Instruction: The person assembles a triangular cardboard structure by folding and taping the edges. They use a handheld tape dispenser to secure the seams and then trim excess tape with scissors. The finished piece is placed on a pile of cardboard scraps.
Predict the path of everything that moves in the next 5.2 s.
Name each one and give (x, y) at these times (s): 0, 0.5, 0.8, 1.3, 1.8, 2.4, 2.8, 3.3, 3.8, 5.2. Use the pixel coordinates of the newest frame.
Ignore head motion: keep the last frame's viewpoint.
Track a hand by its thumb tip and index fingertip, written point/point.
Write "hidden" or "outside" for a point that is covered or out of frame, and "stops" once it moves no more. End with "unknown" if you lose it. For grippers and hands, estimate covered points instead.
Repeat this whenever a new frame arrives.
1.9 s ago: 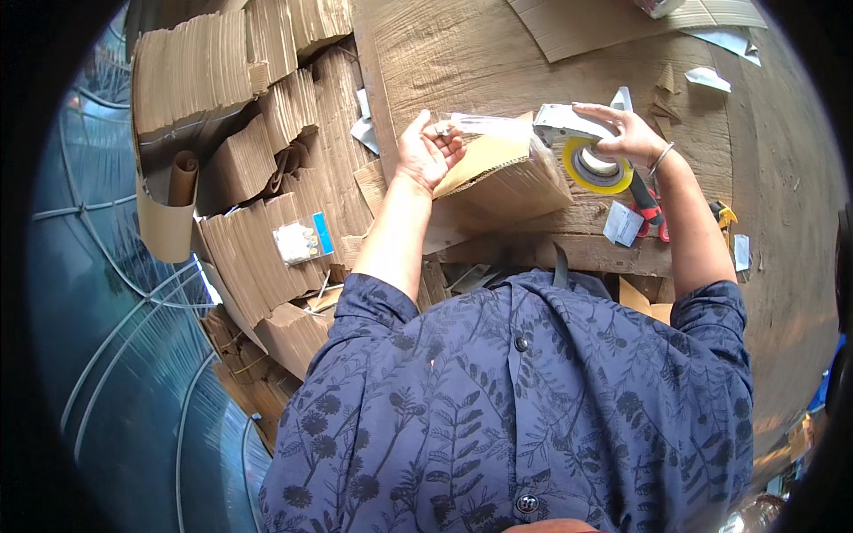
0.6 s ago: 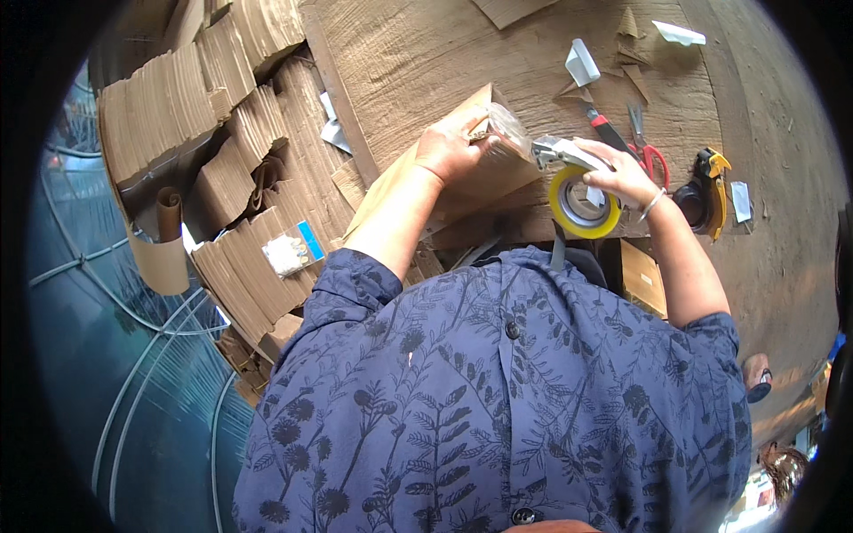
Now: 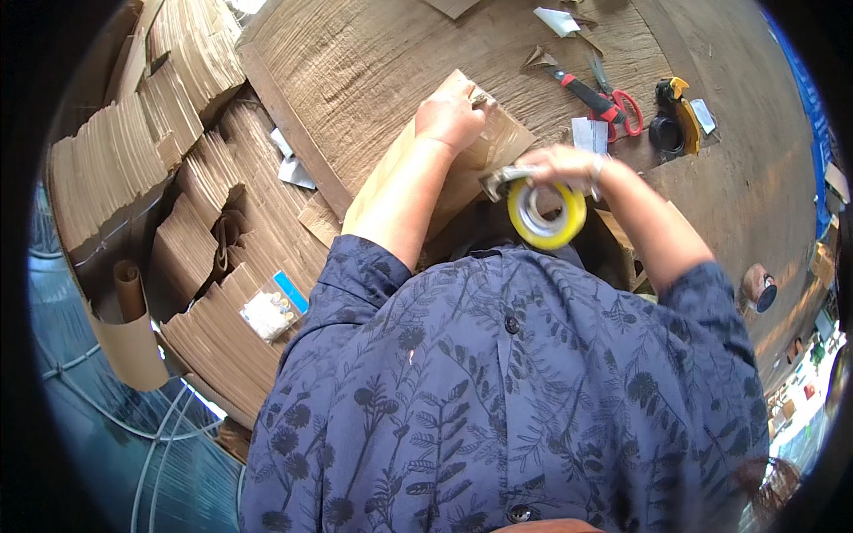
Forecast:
brown cardboard-wrapped package: (446, 167) (431, 157) (445, 168) (449, 167) (446, 165) (435, 171) (476, 175) (525, 155) stops
metal tape dispenser with yellow roll: (538, 203) (567, 243) (564, 185) (545, 145) (535, 145) (544, 151) (578, 129) (545, 118) (595, 108) (609, 136)
left hand: (490, 102)/(478, 86) (506, 156)/(512, 141) (439, 139)/(461, 140) (439, 88)/(430, 86) (435, 79)/(452, 91) (416, 121)/(395, 113) (474, 179)/(458, 156) (470, 82)/(473, 95) (515, 87)/(519, 86) (504, 76)/(529, 116)
right hand: (535, 187)/(522, 179) (564, 225)/(547, 211) (577, 189)/(590, 158) (551, 154)/(579, 123) (543, 155)/(567, 124) (546, 166)/(571, 131) (586, 170)/(597, 117) (582, 145)/(559, 106) (626, 105)/(588, 74) (643, 158)/(610, 100)

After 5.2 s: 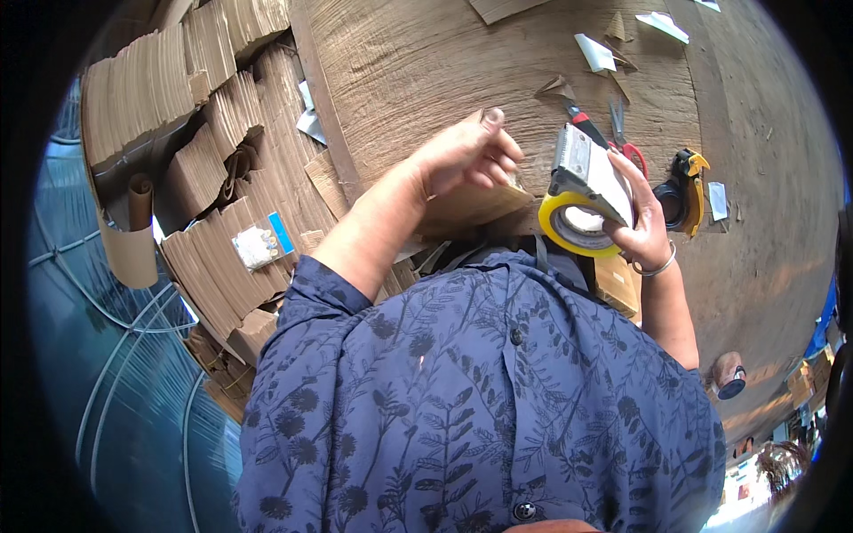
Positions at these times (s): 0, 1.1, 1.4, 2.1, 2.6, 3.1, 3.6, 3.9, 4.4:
brown cardboard-wrapped package: (460, 207) (448, 185) (444, 185) (441, 177) (460, 195) (456, 202) (438, 205) (438, 178) (415, 183)
metal tape dispenser with yellow roll: (586, 193) (533, 161) (532, 162) (546, 199) (548, 249) (507, 278) (512, 282) (544, 284) (536, 224)
left hand: (495, 107)/(512, 151) (442, 151)/(427, 158) (436, 169)/(416, 144) (493, 183)/(484, 134) (496, 170)/(490, 124) (507, 165)/(498, 116) (510, 204)/(522, 196) (485, 224)/(491, 217) (483, 177)/(492, 180)
right hand: (612, 228)/(605, 157) (542, 159)/(529, 122) (538, 158)/(525, 121) (552, 195)/(547, 160) (557, 251)/(561, 214) (508, 287)/(524, 254) (510, 267)/(509, 259) (551, 290)/(558, 249) (558, 258)/(554, 203)

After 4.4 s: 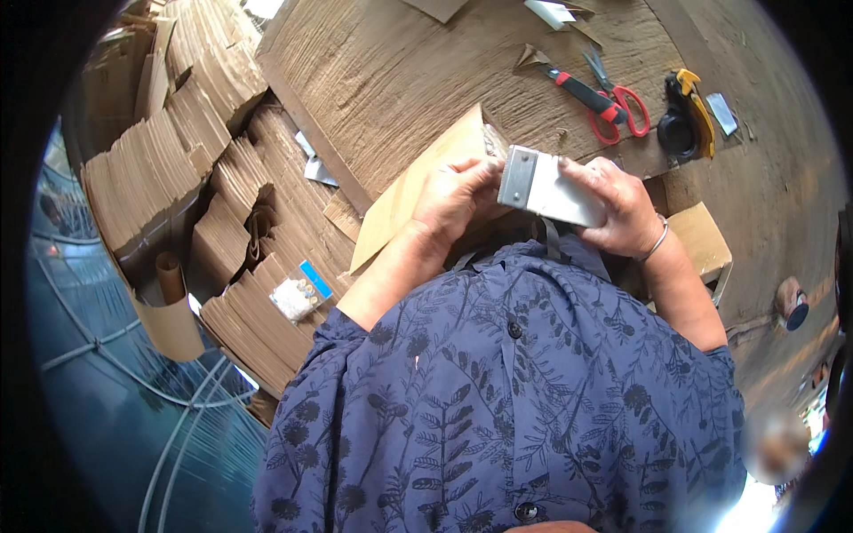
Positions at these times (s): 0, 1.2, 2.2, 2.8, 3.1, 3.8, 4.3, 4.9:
brown cardboard-wrapped package: (424, 187) (446, 192) (442, 188) (446, 198) (433, 206) (447, 183) (441, 187) (430, 175)
metal tape dispenser with yellow roll: (553, 189) (536, 142) (572, 200) (538, 260) (528, 255) (553, 192) (548, 196) (541, 126)
left hand: (488, 160)/(498, 162) (424, 182)/(404, 173) (496, 170)/(480, 136) (507, 156)/(492, 126) (504, 171)/(501, 151) (431, 104)/(438, 105) (414, 133)/(406, 141) (430, 175)/(412, 158)
right hand: (587, 219)/(563, 160) (551, 138)/(512, 107) (576, 196)/(564, 162) (536, 253)/(532, 226) (511, 240)/(514, 236) (563, 207)/(590, 182) (561, 210)/(582, 173) (551, 165)/(563, 109)

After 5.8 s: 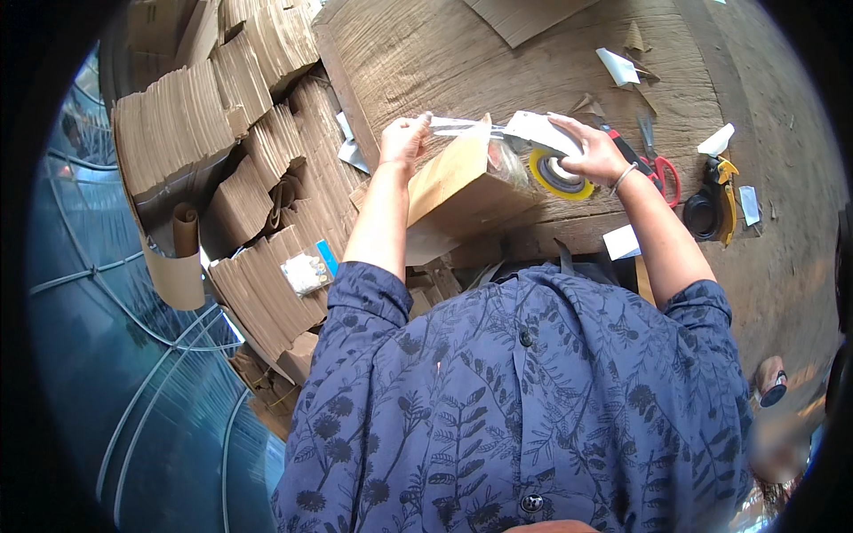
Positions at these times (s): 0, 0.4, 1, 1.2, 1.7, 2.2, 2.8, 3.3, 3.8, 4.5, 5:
brown cardboard-wrapped package: (469, 187) (462, 187) (450, 190) (450, 191) (470, 197) (453, 203) (455, 188) (437, 192) (451, 190) (439, 194) (458, 198)
metal tape dispenser with yellow roll: (553, 157) (549, 172) (545, 173) (555, 182) (574, 268) (535, 241) (566, 286) (560, 238) (557, 173) (551, 181) (569, 270)
left hand: (422, 113)/(422, 126) (451, 159)/(439, 165) (483, 182)/(475, 143) (503, 186)/(498, 143) (505, 171)/(498, 144) (522, 161)/(512, 127) (507, 218)/(515, 217) (504, 196)/(509, 198) (430, 160)/(421, 166) (497, 194)/(502, 146) (505, 179)/(502, 155)
right hand: (565, 163)/(551, 119) (556, 170)/(542, 134) (551, 169)/(536, 134) (561, 179)/(550, 146) (580, 271)/(585, 232) (528, 228)/(529, 229) (569, 285)/(569, 248) (582, 268)/(574, 218) (567, 172)/(543, 132) (558, 183)/(540, 147) (577, 279)/(581, 236)

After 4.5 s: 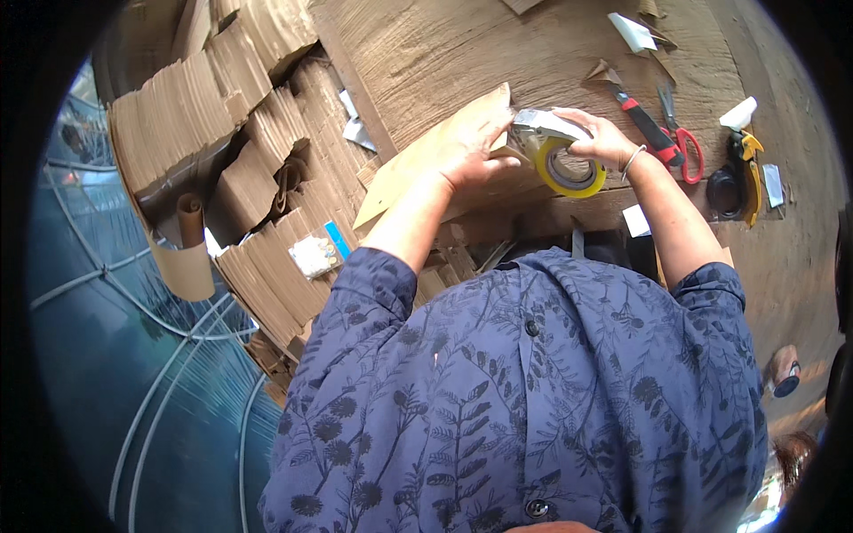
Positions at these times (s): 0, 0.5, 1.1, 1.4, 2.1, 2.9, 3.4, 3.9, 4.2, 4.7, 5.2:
brown cardboard-wrapped package: (446, 167) (467, 170) (455, 166) (454, 167) (502, 140) (460, 165) (474, 193) (469, 193) (469, 193) (508, 163) (502, 181)
metal tape dispenser with yellow roll: (565, 152) (586, 246) (535, 220) (557, 257) (577, 195) (577, 166) (528, 255) (501, 272) (491, 253) (521, 227) (557, 225)
left hand: (508, 165)/(511, 115) (517, 150)/(512, 125) (526, 138)/(520, 116) (536, 187)/(545, 171) (453, 86)/(454, 90) (428, 157)/(400, 143) (446, 188)/(448, 178) (412, 176)/(420, 173) (411, 112)/(415, 111) (473, 117)/(474, 117) (458, 122)/(470, 121)
right hand: (573, 154)/(553, 116) (595, 256)/(598, 210) (528, 201)/(529, 203) (553, 247)/(558, 233) (582, 206)/(622, 180) (584, 179)/(625, 147) (549, 278)/(551, 255) (538, 304)/(501, 271) (526, 294)/(488, 244) (543, 261)/(520, 212) (576, 260)/(562, 219)

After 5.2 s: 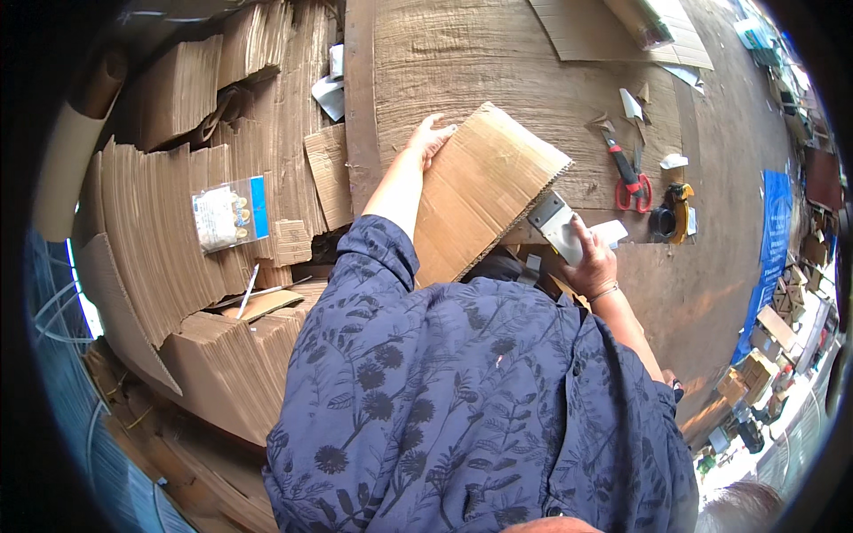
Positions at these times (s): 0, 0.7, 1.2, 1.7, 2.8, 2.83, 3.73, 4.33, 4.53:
brown cardboard-wrapped package: (480, 187) (460, 186) (469, 190) (433, 139) (382, 81) (379, 81) (410, 126) (480, 183) (463, 189)
metal tape dispenser with yellow roll: (557, 224) (527, 199) (520, 190) (526, 212) (481, 146) (483, 150) (546, 161) (691, 150) (683, 120)
left hand: (454, 120)/(457, 126) (481, 173)/(475, 139) (500, 142)/(470, 135) (420, 51)/(401, 65) (371, 7)/(346, 32) (365, 6)/(340, 32) (434, 71)/(414, 51) (450, 204)/(421, 155) (420, 217)/(400, 193)
right hand: (563, 260)/(573, 215) (538, 234)/(544, 187) (527, 226)/(531, 184) (531, 243)/(540, 197) (489, 181)/(495, 133) (490, 186)/(496, 138) (549, 184)/(563, 151) (682, 154)/(709, 143) (671, 138)/(693, 117)

